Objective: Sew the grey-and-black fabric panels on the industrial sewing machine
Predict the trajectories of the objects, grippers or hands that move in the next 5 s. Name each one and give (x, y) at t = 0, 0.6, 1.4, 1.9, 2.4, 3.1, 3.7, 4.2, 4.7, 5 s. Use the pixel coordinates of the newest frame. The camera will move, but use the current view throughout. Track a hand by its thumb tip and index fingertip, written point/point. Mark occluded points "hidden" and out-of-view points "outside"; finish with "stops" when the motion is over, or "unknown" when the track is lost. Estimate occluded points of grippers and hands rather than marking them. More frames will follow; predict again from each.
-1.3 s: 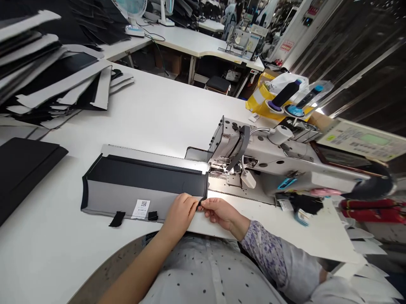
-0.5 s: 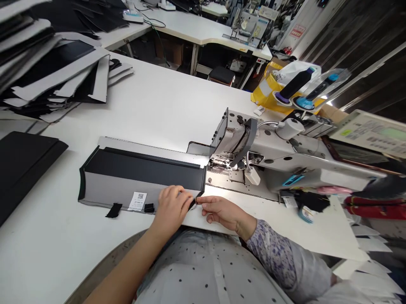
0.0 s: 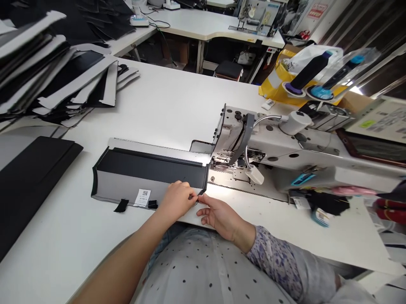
grey-and-black sewn panel with white label: (150, 177) (152, 177) (153, 176) (154, 176) (155, 177) (160, 175) stops
right hand: (201, 195)/(196, 200) (203, 201)/(198, 205) (203, 205)/(198, 202) (204, 205)/(198, 201) (210, 202)/(201, 196) (214, 202)/(213, 199) (207, 206)/(209, 194) (221, 204)/(226, 211) (195, 215)/(203, 202) (202, 202)/(203, 206)

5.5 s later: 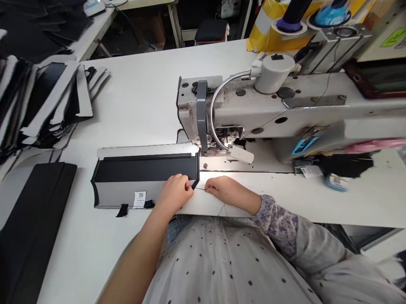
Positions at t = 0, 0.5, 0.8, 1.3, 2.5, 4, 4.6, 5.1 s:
grey-and-black sewn panel with white label: (145, 178) (147, 177) (145, 181) (144, 181) (142, 184) (128, 194) (134, 190) (134, 189)
loose dark thread: (209, 193) hidden hidden hidden hidden hidden (203, 182) (202, 183)
left hand: (185, 187)/(186, 190) (185, 188)/(186, 191) (186, 188)/(187, 184) (186, 189)/(192, 188) (183, 191)/(191, 186) (177, 187)/(184, 185) (184, 185)/(189, 188) (186, 191)/(185, 201)
right hand: (209, 190)/(209, 194) (203, 187)/(199, 188) (206, 195)/(195, 191) (203, 187)/(198, 184) (202, 181)/(203, 184) (206, 171)/(200, 157) (224, 168)/(224, 179) (216, 164)/(218, 173)

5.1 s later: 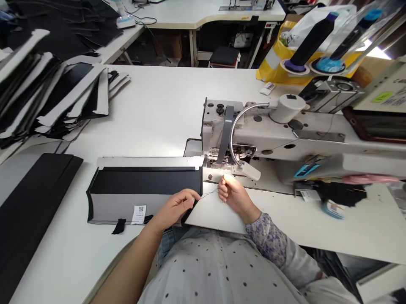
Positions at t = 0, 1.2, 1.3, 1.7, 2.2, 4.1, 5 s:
grey-and-black sewn panel with white label: (145, 191) (144, 190) (145, 188) (144, 186) (138, 190) (152, 215) (71, 209)
loose dark thread: (209, 193) (207, 185) (208, 185) (208, 191) hidden hidden hidden
left hand: (193, 199)/(190, 209) (188, 183)/(188, 189) (184, 182)/(185, 188) (191, 184)/(189, 192) (207, 200)/(206, 202) (127, 247)/(150, 241) outside
right hand: (224, 176)/(224, 185) (224, 179)/(225, 189) (224, 179)/(225, 189) (222, 182)/(228, 192) (227, 200)/(222, 204) (275, 194)/(307, 183) (178, 215)/(171, 207)

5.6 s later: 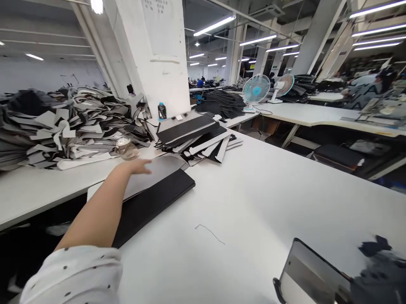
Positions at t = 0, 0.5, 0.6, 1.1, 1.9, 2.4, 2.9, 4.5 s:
grey fabric panel: (149, 171) (142, 177) (145, 177) (261, 264) (289, 253) (284, 251) (294, 223) (302, 214)

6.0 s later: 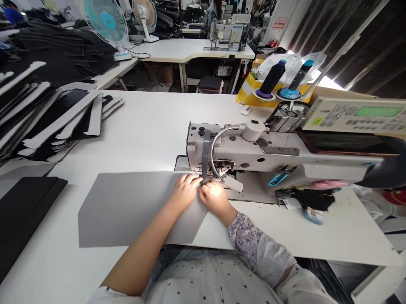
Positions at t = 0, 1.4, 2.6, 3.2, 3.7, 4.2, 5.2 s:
grey fabric panel: (141, 208) (129, 211) (153, 219) (145, 215) (141, 212) (142, 200) (149, 173)
black fabric panel: (25, 213) (2, 226) (159, 199) (147, 197) (143, 195) (143, 184) (149, 160)
left hand: (194, 186)/(202, 179) (92, 214)/(109, 194) (110, 197)/(108, 194) (146, 194)/(143, 183) (191, 194)/(192, 180) (195, 187)/(205, 181) (190, 173)/(194, 173)
right hand: (201, 189)/(204, 194) (201, 189)/(206, 197) (177, 247)/(169, 243) (175, 245)/(170, 238) (206, 183)/(203, 180) (205, 188)/(202, 187) (205, 184)/(202, 180)

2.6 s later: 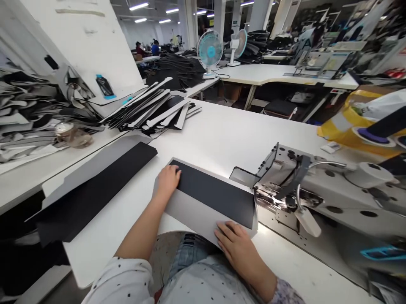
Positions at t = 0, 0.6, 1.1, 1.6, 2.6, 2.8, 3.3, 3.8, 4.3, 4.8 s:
grey fabric panel: (206, 205) (201, 199) (199, 194) (203, 186) (213, 168) (215, 168) (203, 183) (193, 215) (197, 201) (205, 181)
black fabric panel: (213, 193) (205, 186) (209, 182) (212, 173) (220, 157) (222, 158) (209, 172) (196, 201) (202, 188) (211, 169)
left hand: (181, 172)/(179, 170) (204, 183)/(203, 173) (243, 202)/(247, 191) (249, 199)/(261, 199) (247, 183)/(249, 186) (245, 191)/(249, 190) (244, 197)/(245, 195) (249, 197)/(255, 194) (249, 206)/(257, 205) (245, 192)/(253, 197)
right hand: (222, 241)/(215, 233) (220, 238)/(216, 229) (263, 201)/(258, 196) (261, 205)/(256, 202) (260, 201)/(257, 195) (260, 200)/(258, 195) (257, 195)/(261, 199) (255, 203)/(252, 200) (255, 210)/(256, 213) (299, 207)/(299, 202)

